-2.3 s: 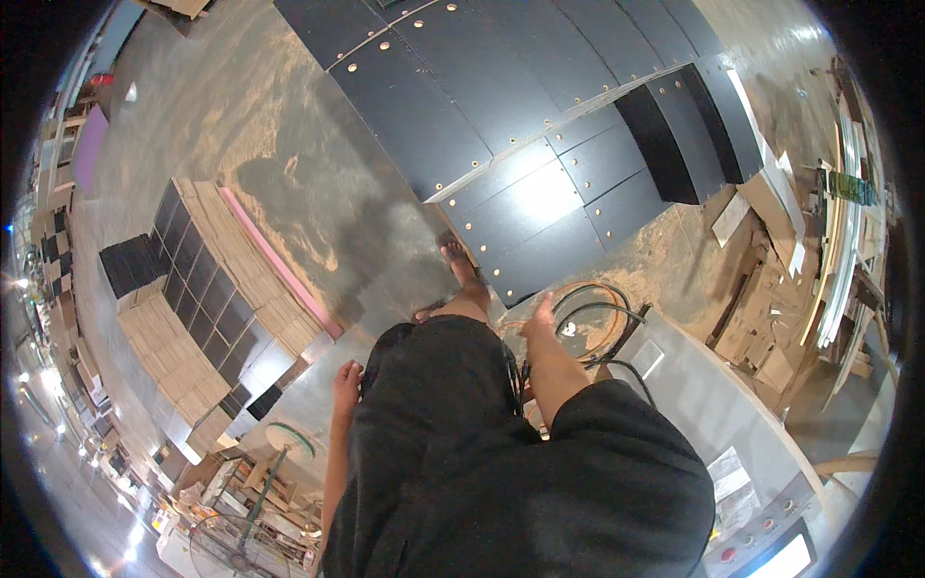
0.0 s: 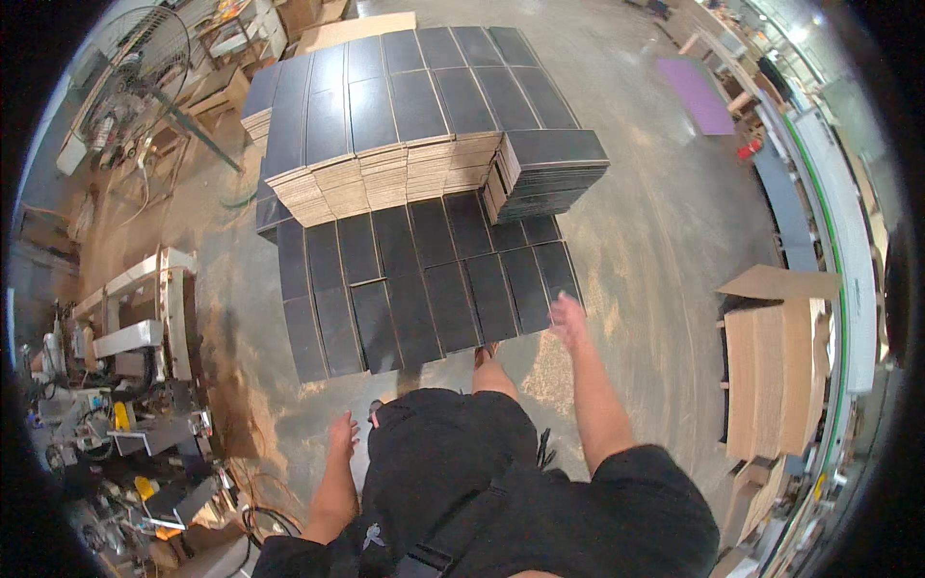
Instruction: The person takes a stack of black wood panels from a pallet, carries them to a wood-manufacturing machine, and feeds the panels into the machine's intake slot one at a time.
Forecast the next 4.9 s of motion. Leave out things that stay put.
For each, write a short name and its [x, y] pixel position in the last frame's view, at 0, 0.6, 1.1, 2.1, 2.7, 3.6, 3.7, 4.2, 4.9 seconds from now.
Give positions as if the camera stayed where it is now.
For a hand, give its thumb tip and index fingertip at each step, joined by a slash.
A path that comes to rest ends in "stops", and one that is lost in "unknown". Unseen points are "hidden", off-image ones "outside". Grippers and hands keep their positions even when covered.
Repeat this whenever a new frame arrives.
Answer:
stack of plain black wood panels: [555, 149] [547, 165] [540, 179] [545, 236] [423, 303] [339, 451] [335, 455] [290, 478] [260, 514]
left hand: [349, 411]/[350, 414] [446, 443]/[446, 447] [454, 420]/[452, 423] [523, 218]/[535, 227] [385, 363]/[387, 317] outside/[306, 577] outside outside/[237, 563] outside
right hand: [561, 293]/[560, 296] [606, 153]/[602, 161] [598, 174]/[592, 183] [604, 255]/[600, 246] [540, 276]/[513, 285] [370, 471]/[371, 488] [359, 484]/[361, 495] [267, 502]/[280, 513] [192, 513]/[194, 506]

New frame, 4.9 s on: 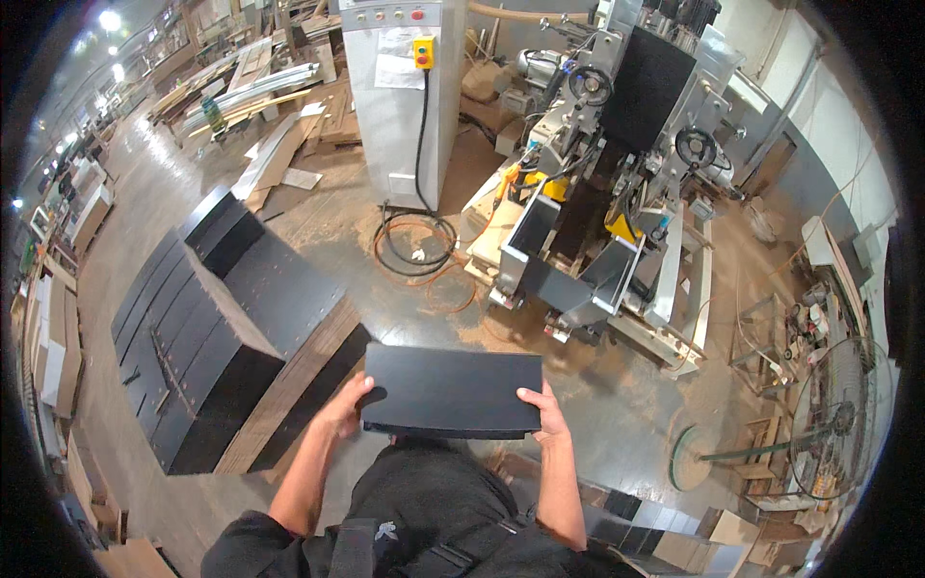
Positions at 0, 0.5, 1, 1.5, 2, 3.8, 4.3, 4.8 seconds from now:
stack of plain black wood panels: [451, 390] [480, 224] [577, 66] outside [667, 12] hidden hidden hidden
left hand: [375, 379]/[385, 373] [399, 259]/[424, 254] [509, 74]/[506, 75] [423, 240]/[423, 249] [423, 343]/[427, 351] [402, 363]/[407, 372] [378, 372]/[381, 380] [367, 347]/[369, 353]
right hand: [522, 392]/[523, 367] [587, 219]/[569, 207] [625, 89]/[610, 77] [696, 1]/outside [684, 8]/[680, 33] unknown

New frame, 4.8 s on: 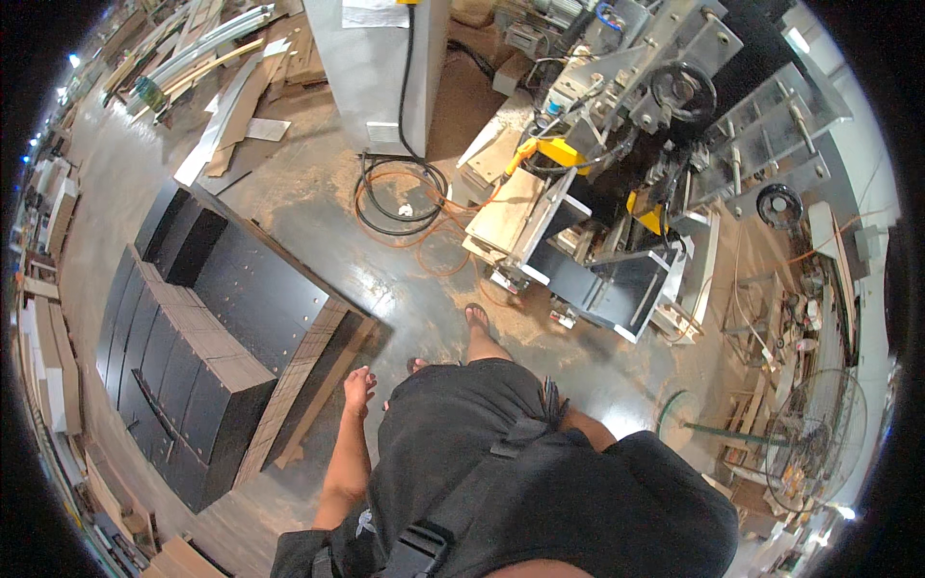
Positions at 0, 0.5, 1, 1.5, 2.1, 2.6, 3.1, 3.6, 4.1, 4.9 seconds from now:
left hand: [369, 367]/[371, 370] [382, 400]/[386, 404] [383, 396]/[387, 399] [384, 401]/[387, 405] [387, 400]/[389, 407] [381, 392]/[385, 398] [384, 391]/[388, 396] [389, 400]/[393, 406] stops
right hand: [523, 381]/[522, 382] [513, 335]/[510, 338] [504, 341]/[504, 348] [511, 352]/[515, 361] [513, 354]/[515, 355] [510, 353]/[513, 355] [514, 353]/[517, 357] stops

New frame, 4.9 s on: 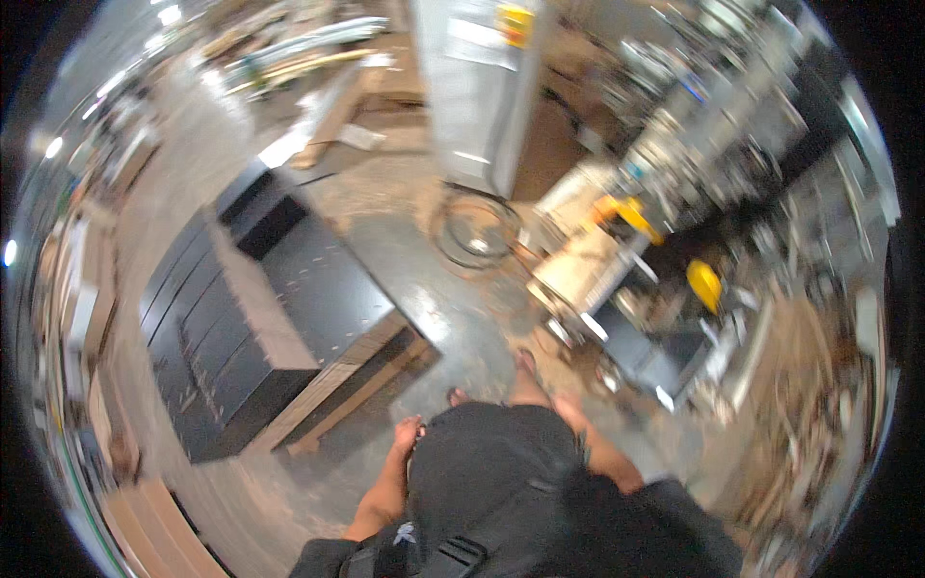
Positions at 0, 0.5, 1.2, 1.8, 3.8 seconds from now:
left hand: [422, 415]/[423, 426] [422, 412]/[420, 420] [452, 382]/[453, 389] [423, 388]/[430, 396] [461, 371]/[460, 378]
right hand: [552, 398]/[555, 405] [553, 405]/[553, 409] [569, 391]/[566, 393] [568, 379]/[568, 384] [581, 389]/[582, 391]

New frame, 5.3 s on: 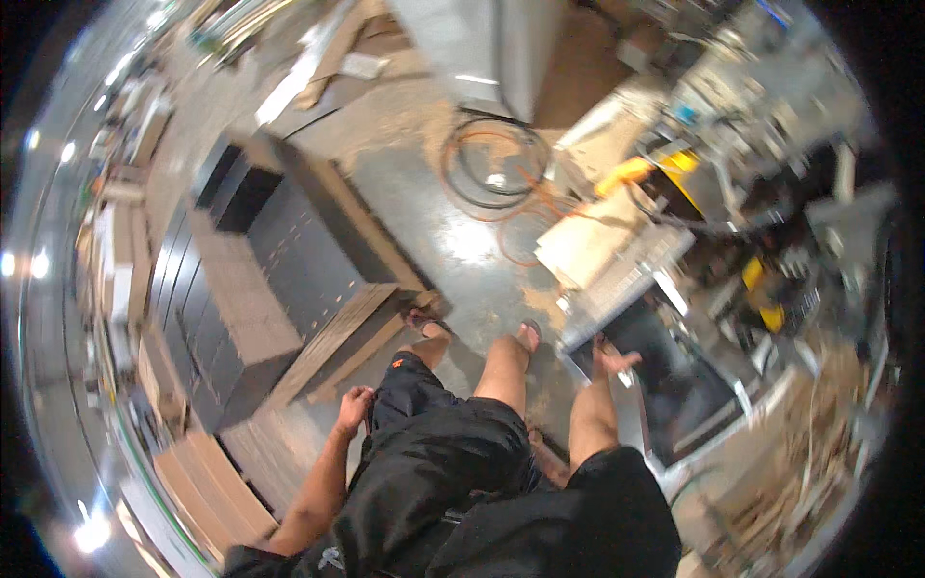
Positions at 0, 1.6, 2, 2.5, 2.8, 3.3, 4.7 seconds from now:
stack of black wood panels with drilled holes: [665, 379] [341, 233] [265, 150] [299, 50] [308, 42] [273, 69] [207, 155]
left hand: [372, 391]/[375, 395] [282, 326]/[302, 281] [274, 250]/[251, 224] [283, 110]/[255, 117] [295, 95]/[266, 99] [243, 100]/[242, 109] [196, 173]/[187, 193]
right hand: [639, 354]/[614, 323] [369, 223]/[349, 199] [302, 103]/[289, 113] [322, 33]/[302, 47] [338, 13]/[313, 35] [291, 34]/[289, 57] [207, 122]/[201, 125]

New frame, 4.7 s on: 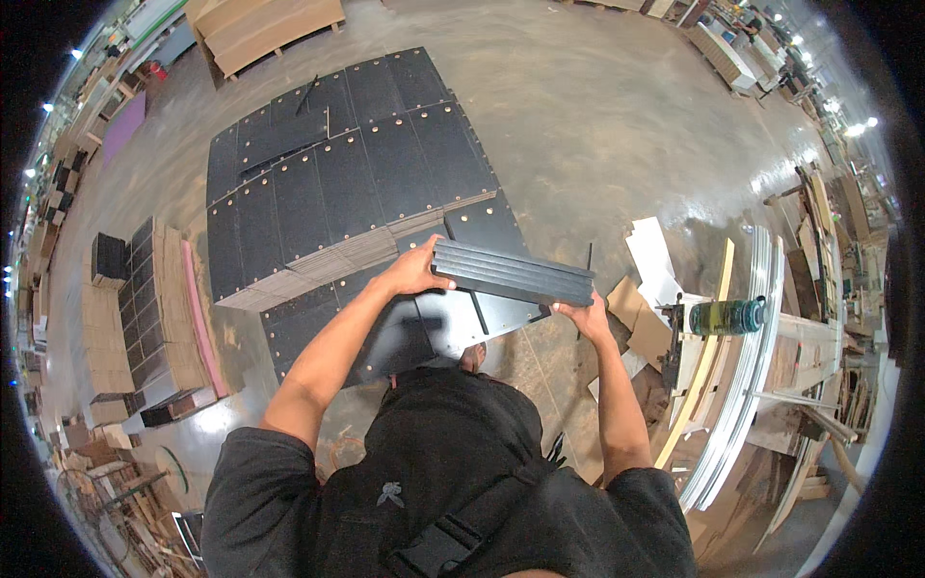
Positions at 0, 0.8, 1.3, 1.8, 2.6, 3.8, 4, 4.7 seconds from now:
stack of black wood panels with drilled holes: [512, 275] [510, 275] [471, 322] [448, 338] [444, 291] [448, 283] stops
left hand: [452, 288]/[445, 241] [445, 288]/[435, 243] [418, 296]/[424, 277] [433, 289]/[423, 276] [437, 286]/[444, 291] [384, 393]/[384, 399] [395, 394]/[395, 406] [321, 487]/[331, 487]
right hand: [556, 308]/[571, 282] [564, 301]/[577, 265] [529, 363]/[542, 357] [478, 390]/[478, 394] [468, 341]/[462, 344] [516, 385]/[515, 388] [514, 382]/[513, 385] [351, 403]/[354, 406]

